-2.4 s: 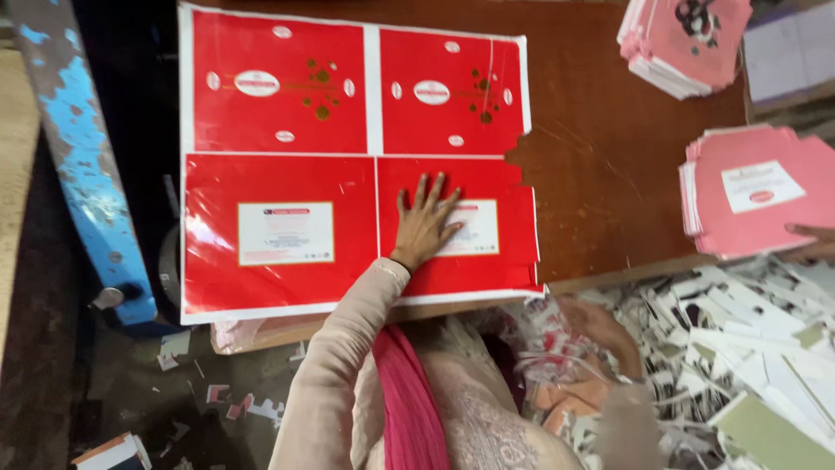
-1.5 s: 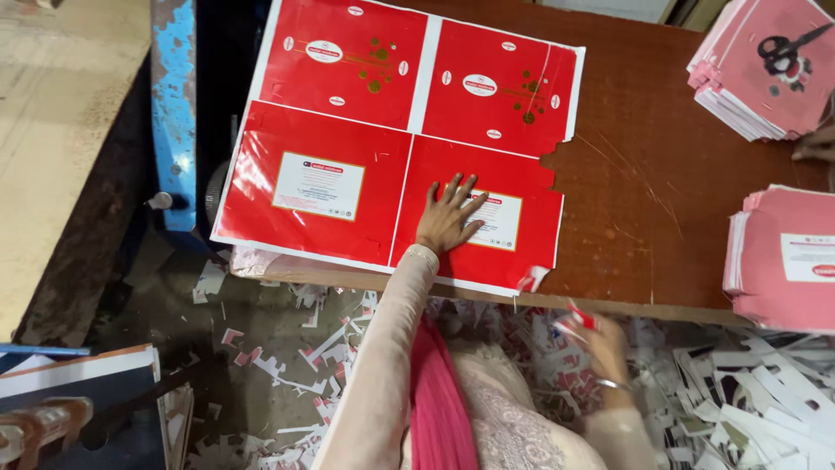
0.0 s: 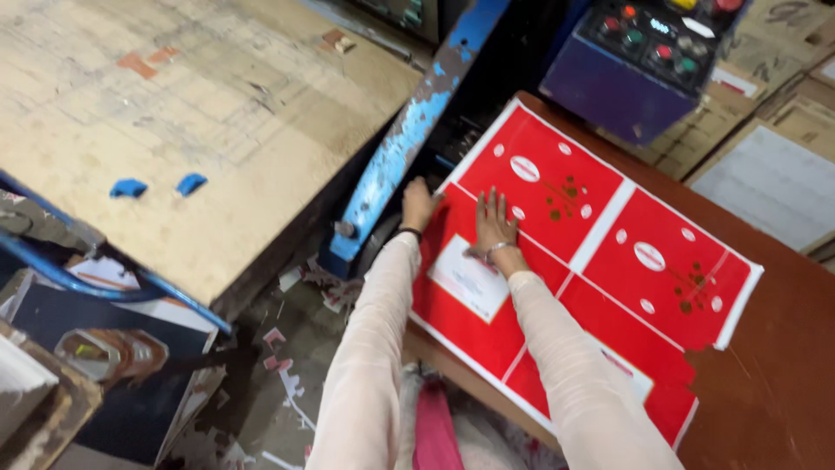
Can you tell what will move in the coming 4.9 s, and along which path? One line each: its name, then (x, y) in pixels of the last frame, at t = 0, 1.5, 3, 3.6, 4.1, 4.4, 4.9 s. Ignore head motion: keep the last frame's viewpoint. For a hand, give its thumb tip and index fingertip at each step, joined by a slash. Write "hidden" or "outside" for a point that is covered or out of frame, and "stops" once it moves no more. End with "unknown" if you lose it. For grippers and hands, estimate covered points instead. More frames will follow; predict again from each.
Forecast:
large red printed die-cut sheets: (574, 268) (574, 268) (574, 268) (562, 282) (561, 291) stops
red and white edge trimming: (450, 180) (418, 207) (242, 302) hidden hidden hidden hidden
thin red and white paper trimming: hidden hidden hidden (450, 145) (463, 129) (489, 106) hidden
left hand: (446, 195)/(427, 180) (410, 240)/(397, 233) (235, 305)/(224, 303) (460, 174)/(422, 149) (458, 132)/(447, 136) (469, 115)/(470, 115) (271, 324)/(245, 324)
right hand: (468, 257)/(485, 194) (443, 258)/(467, 193) (397, 310)/(408, 238) (435, 324)/(432, 306) (466, 244)/(484, 181) stops

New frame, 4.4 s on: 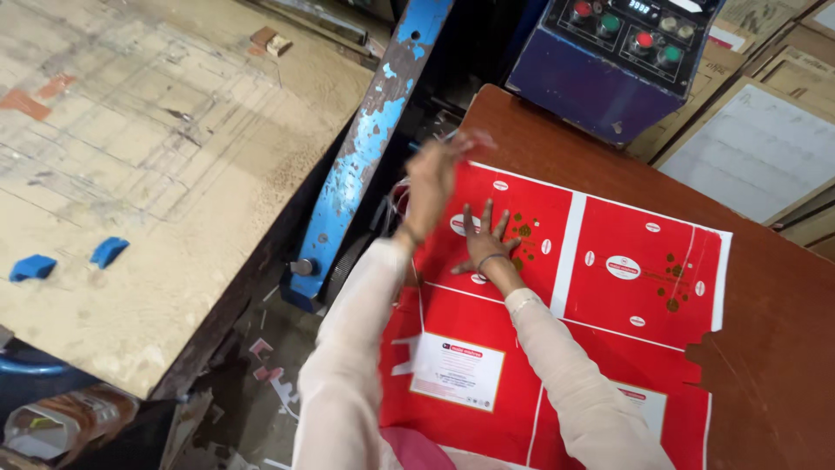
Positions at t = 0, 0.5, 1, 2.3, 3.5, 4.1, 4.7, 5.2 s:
large red printed die-cut sheets: (555, 317) (555, 317) (538, 322) (506, 303) (506, 303) (506, 303) (506, 303) (519, 300)
white paper strip with red corner: hidden hidden (707, 292) (797, 313) hidden outside stops
left hand: (442, 155)/(443, 154) (249, 403)/(220, 406) (379, 393)/(358, 391) (620, 305)/(615, 268) (545, 409)/(544, 374) (508, 380)/(505, 350) (464, 406)/(464, 367) (369, 294)/(338, 280)
right hand: (452, 275)/(466, 207) (448, 276)/(464, 206) (630, 364)/(693, 369) (819, 267)/(821, 268) outside outside outside (472, 302)/(477, 271)

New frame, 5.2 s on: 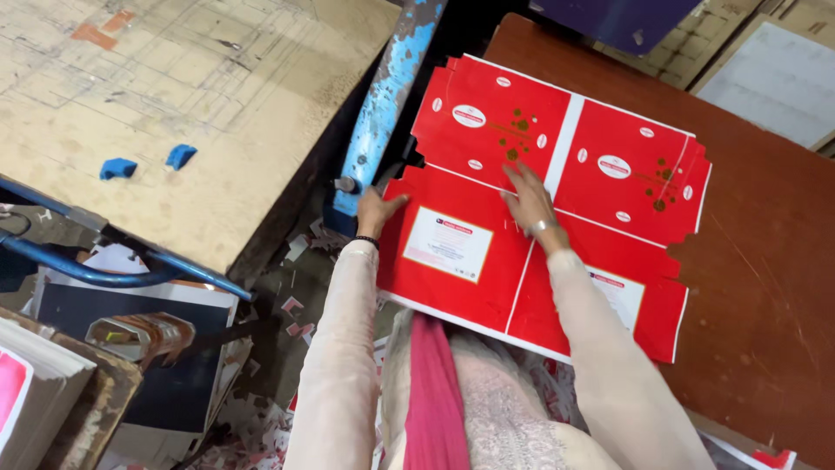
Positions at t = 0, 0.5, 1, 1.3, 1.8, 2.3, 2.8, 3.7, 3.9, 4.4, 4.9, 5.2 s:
large red printed die-cut sheets: (545, 206) (541, 192) (547, 172) (534, 197) (549, 179) (550, 203) (569, 193) stops
stack of red box blanks with white label: hidden hidden hidden hidden hidden hidden (355, 308) (372, 262) (264, 234) (355, 219) (417, 267) (418, 265)
red and white corner scrap: hidden hidden hidden hidden hidden hidden hidden (527, 264) (668, 323) hidden hidden hidden
left hand: (406, 197)/(376, 189) (405, 214)/(402, 210) (420, 216)/(420, 215) (421, 266)/(422, 261) (445, 288)/(454, 272) (410, 261)/(413, 248) (279, 341)/(272, 331) (277, 285)/(276, 276) (174, 286)/(176, 275) (268, 222)/(272, 212) (350, 261)/(349, 254) (352, 258)/(350, 250)
right hand: (502, 191)/(506, 163) (493, 159)/(494, 136) (455, 165)/(435, 162) (473, 131)/(452, 119) (486, 179)/(494, 141) (520, 248)/(539, 208) (532, 231)/(544, 204) (500, 258)/(513, 238) (648, 315)/(662, 305) (508, 394)/(507, 334) (499, 276)/(491, 277) (501, 284)/(504, 288)

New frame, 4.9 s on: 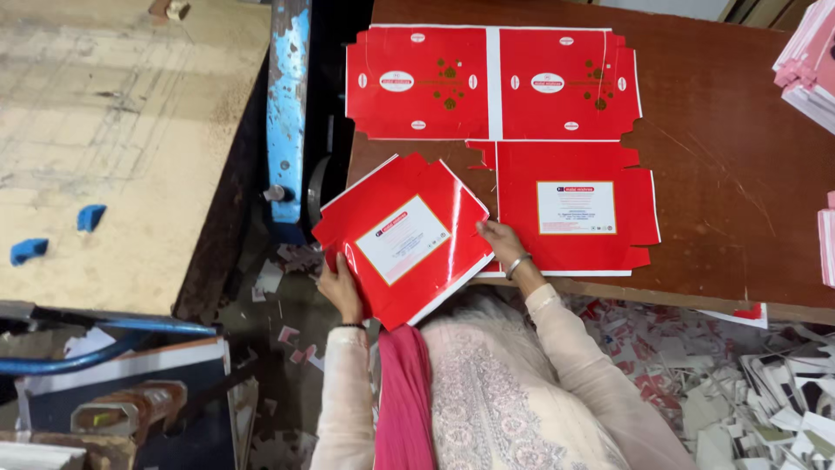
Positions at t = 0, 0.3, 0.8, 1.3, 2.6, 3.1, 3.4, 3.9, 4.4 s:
stack of red box blanks with white label: (403, 240) (402, 238) (409, 247) (410, 243) (404, 255) (406, 252) (393, 252) (418, 265) (467, 274)
left hand: (338, 255)/(335, 250) (339, 251)/(334, 246) (343, 250)/(339, 245) (346, 251)/(344, 249) (339, 254)/(338, 249) (339, 252)/(337, 246) (326, 254)/(323, 247) (369, 283)/(386, 275) (482, 267)/(480, 254)
right hand: (481, 221)/(474, 227) (485, 228)/(489, 232) (496, 273)/(498, 273) (502, 264)/(496, 258) (502, 253)/(508, 253) (489, 264)/(491, 264) (548, 225)/(550, 223) (488, 297)/(482, 266) (469, 242)/(510, 171)

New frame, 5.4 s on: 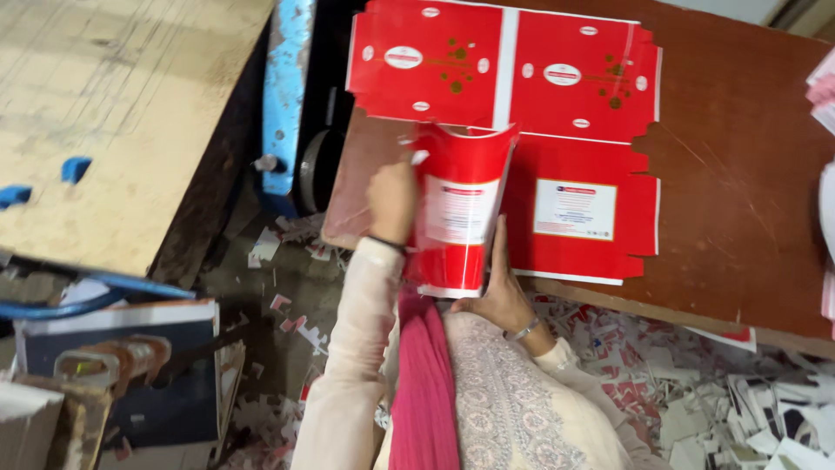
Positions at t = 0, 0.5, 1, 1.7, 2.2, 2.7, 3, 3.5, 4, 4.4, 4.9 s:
large red printed die-cut sheets: (519, 102) (519, 102) (519, 102) (519, 102) (519, 102) (519, 102) (519, 102) (508, 48) (500, 55) (497, 47) (487, 65)
stack of red box blanks with white label: (459, 211) (448, 212) (571, 237) (698, 303) (704, 296) stops
stack of red box blanks with white label: hidden hidden hidden (575, 213) (541, 212) (542, 214) (550, 211) (560, 200) (545, 219) (617, 269) (614, 294)
left hand: (404, 173)/(405, 173) (402, 253)/(406, 249) (426, 226)/(430, 222) (503, 223)/(495, 188) (475, 181)/(465, 162) (565, 128)/(568, 98) (590, 116)/(584, 85) (598, 115)/(607, 80) (512, 95)/(527, 75) (511, 90)/(525, 71) (536, 134)/(554, 155)
right hand: (453, 307)/(506, 221) (496, 251)/(491, 234) (639, 276)/(641, 252) (664, 244)/(696, 226) (607, 204)/(618, 201) (605, 231)/(608, 231) (614, 226)/(608, 221) (613, 239)/(611, 248) (616, 261)/(613, 236) (694, 318)/(708, 299) (710, 297)/(696, 289)

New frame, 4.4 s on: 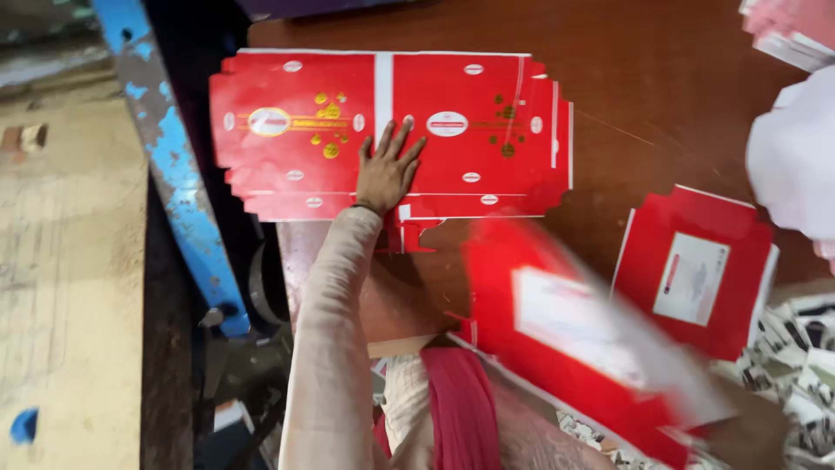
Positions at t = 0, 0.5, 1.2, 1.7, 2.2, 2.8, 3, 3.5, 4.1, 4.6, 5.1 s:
large red printed die-cut sheets: (385, 131) (382, 152) stops
stack of red box blanks with white label: (581, 333) (590, 335) (449, 191) (425, 209) (389, 200) (421, 212) (442, 219) (430, 222) (414, 212) (411, 221) (440, 232)
red and white corner offcut: hidden hidden (493, 301) (472, 289) (543, 362) hidden hidden hidden hidden hidden hidden
white waste strip with red tab: hidden hidden hidden hidden hidden hidden (488, 259) (484, 261) (526, 240) (498, 251) (506, 262)
left hand: (416, 166)/(424, 141) (451, 224)/(483, 223) (406, 226)/(417, 216) (422, 263)/(438, 255) (403, 249)/(419, 240) (424, 264)/(438, 254) (436, 264)/(458, 261) (431, 269)/(443, 259) (421, 272)/(434, 259) (413, 276)/(425, 265) (421, 295)/(436, 290)
right hand: (671, 373)/(680, 344) (685, 317)/(671, 305) (573, 251)/(518, 276) (469, 306)/(462, 310) (552, 388)/(548, 353) (484, 278)/(477, 281) (484, 280)/(474, 283) (490, 275)/(483, 278) (557, 254)/(558, 259) (524, 281)/(526, 274) (519, 219)/(512, 205)

